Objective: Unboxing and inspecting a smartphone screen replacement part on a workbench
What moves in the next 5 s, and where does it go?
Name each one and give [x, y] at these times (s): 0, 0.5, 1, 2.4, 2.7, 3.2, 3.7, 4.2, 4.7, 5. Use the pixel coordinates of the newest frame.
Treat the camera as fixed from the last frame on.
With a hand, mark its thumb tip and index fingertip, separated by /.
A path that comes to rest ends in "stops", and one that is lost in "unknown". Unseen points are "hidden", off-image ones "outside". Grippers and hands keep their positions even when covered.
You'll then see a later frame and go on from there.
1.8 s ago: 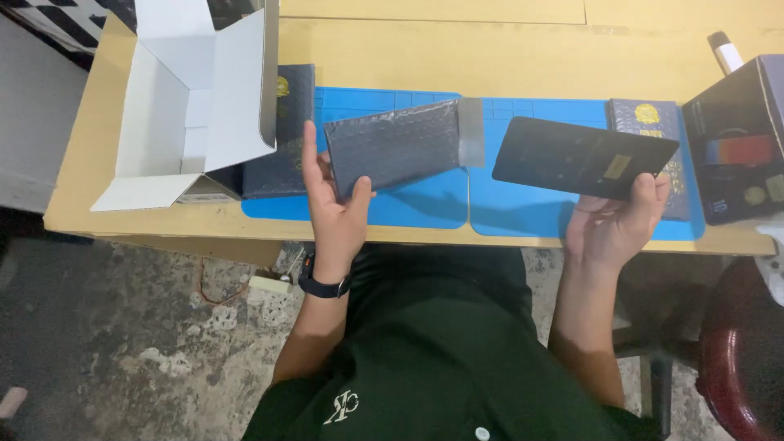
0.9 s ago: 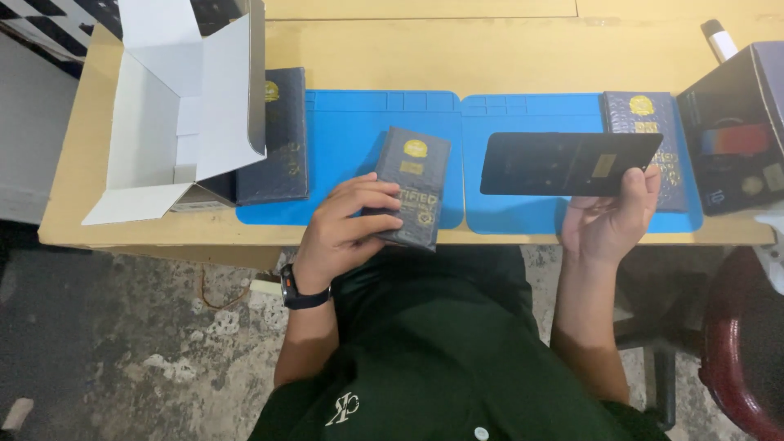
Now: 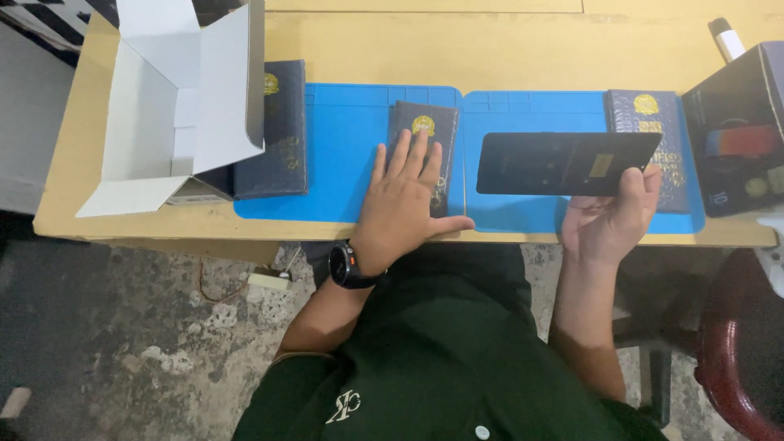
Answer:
smartphone replacement screen: [567, 163] [539, 165] [495, 169] [469, 151] [462, 147] [457, 146] [452, 150] stops
left hand: [474, 225]/[438, 143] [447, 217]/[439, 158] [429, 209]/[429, 187] [406, 186]/[384, 136] [393, 178]/[379, 140] [385, 175]/[373, 134] [375, 176]/[354, 138] [374, 175]/[361, 140] [377, 177]/[369, 140] [378, 179]/[370, 141]
right hand: [629, 168]/[626, 166] [602, 165]/[603, 176] [564, 156]/[559, 160] [533, 174]/[529, 172] [525, 183]/[520, 188] [520, 201]/[518, 201] [521, 203]/[520, 207] [524, 206]/[522, 209] [526, 199]/[521, 205] [525, 200]/[522, 204]

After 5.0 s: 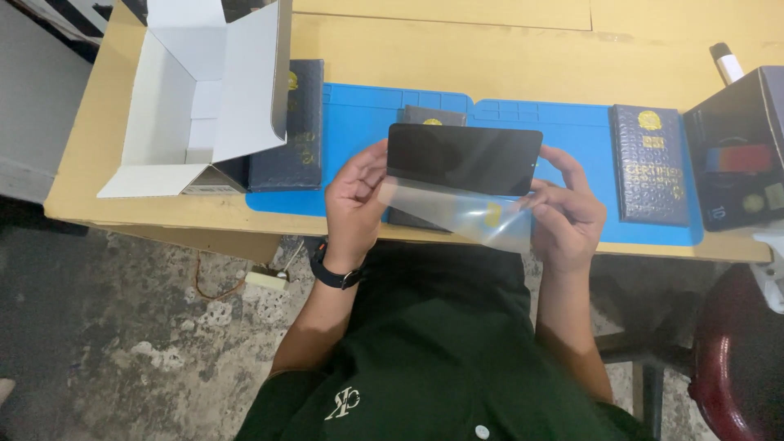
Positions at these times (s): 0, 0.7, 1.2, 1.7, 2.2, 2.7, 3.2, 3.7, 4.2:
smartphone replacement screen: [464, 159] [467, 159] [467, 160] [466, 160] [466, 164] [464, 169] [458, 181] [451, 185] [454, 187]
left hand: [392, 177]/[385, 141] [392, 173]/[385, 140] [392, 172]/[385, 139] [390, 173]/[384, 139] [393, 179]/[374, 127] [392, 181]/[379, 130] [385, 185]/[385, 139] [377, 170]/[387, 151] [379, 166]/[397, 154]
right hand: [534, 205]/[530, 209] [536, 208]/[531, 212] [537, 208]/[531, 212] [535, 204]/[529, 209] [546, 194]/[539, 195] [546, 189]/[553, 177] [527, 195]/[529, 203] [527, 209]/[524, 208] [534, 204]/[531, 207]

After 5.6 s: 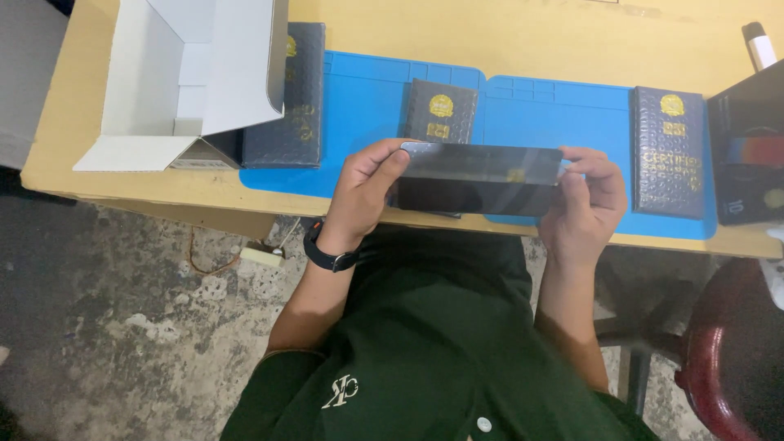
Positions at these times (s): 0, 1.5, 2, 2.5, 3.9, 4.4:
smartphone replacement screen: [478, 180] [488, 189] [480, 177] [459, 116] [442, 106] [474, 137]
left hand: [402, 152]/[423, 145] [427, 169]/[446, 155] [416, 159]/[435, 137] [407, 157]/[406, 134] [411, 170]/[401, 108] [438, 197]/[440, 144]
right hand: [572, 171]/[573, 175] [598, 201]/[597, 206] [587, 205]/[588, 210] [560, 192]/[563, 200] [432, 179]/[429, 134] [475, 159]/[464, 147]

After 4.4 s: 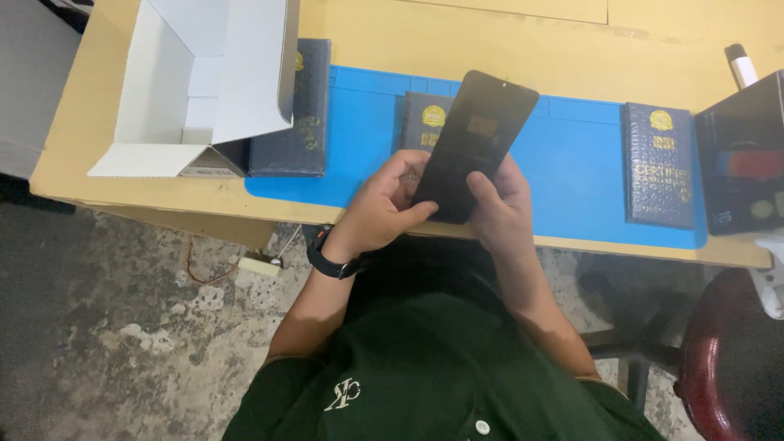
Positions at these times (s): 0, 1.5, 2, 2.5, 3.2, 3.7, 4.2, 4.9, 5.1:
smartphone replacement screen: [473, 148] [486, 165] [488, 176] [476, 153] [499, 118] [410, 119] [438, 140] [453, 158] [448, 155]
left hand: [439, 206]/[441, 155] [447, 211]/[452, 169] [448, 218]/[458, 173] [440, 202]/[441, 157] [451, 205]/[447, 140] [412, 177]/[404, 123] [426, 195]/[431, 140] [450, 231]/[448, 155] [453, 229]/[443, 149]
right hand: [474, 169]/[463, 157] [535, 158]/[491, 135] [539, 157]/[529, 121] [556, 154]/[505, 116] [471, 178]/[471, 147] [424, 221]/[424, 167] [461, 190]/[463, 169] [462, 187]/[463, 191] [457, 197]/[461, 199]

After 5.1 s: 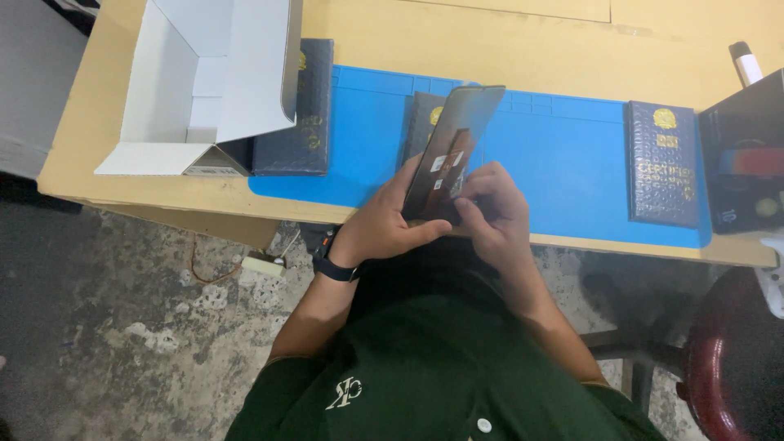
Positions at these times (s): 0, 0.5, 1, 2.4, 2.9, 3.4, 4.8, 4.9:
smartphone replacement screen: [451, 154] [418, 128] [372, 115] [387, 125] [399, 122] [402, 117] [444, 141] [446, 143]
left hand: [456, 228]/[446, 148] [407, 179]/[422, 137] [390, 210]/[390, 131] [392, 212]/[401, 129] [406, 180]/[411, 123] [398, 159]/[404, 123] [443, 207]/[436, 141] [437, 217]/[441, 149]
right hand: [460, 195]/[463, 198] [442, 243]/[435, 234] [453, 249]/[444, 247] [439, 250]/[415, 212] [443, 255]/[418, 212] [440, 250]/[414, 219] [459, 229]/[458, 202] [459, 229]/[459, 205]

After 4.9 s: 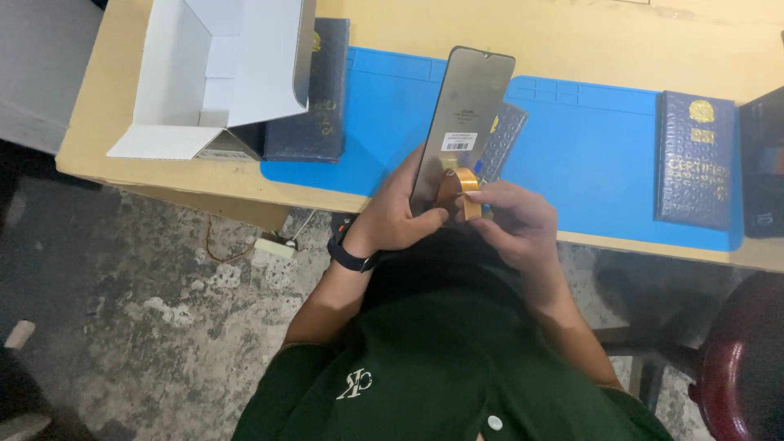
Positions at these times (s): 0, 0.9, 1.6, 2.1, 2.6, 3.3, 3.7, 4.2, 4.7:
smartphone replacement screen: [462, 131] [459, 124] [444, 118] [439, 114] [444, 116] [453, 121] [451, 135] [452, 142] [462, 154]
left hand: [449, 208]/[456, 137] [443, 205]/[452, 132] [439, 194]/[438, 125] [446, 183]/[438, 119] [447, 185]/[429, 115] [465, 200]/[437, 102] [464, 209]/[442, 112] [461, 212]/[441, 116] [456, 218]/[443, 123]
right hand: [472, 221]/[472, 196] [495, 204]/[493, 172] [455, 203]/[487, 134] [432, 212]/[484, 132] [438, 206]/[498, 136] [483, 212]/[482, 197] [473, 231]/[467, 228] [467, 233]/[460, 232] [472, 200]/[470, 202]

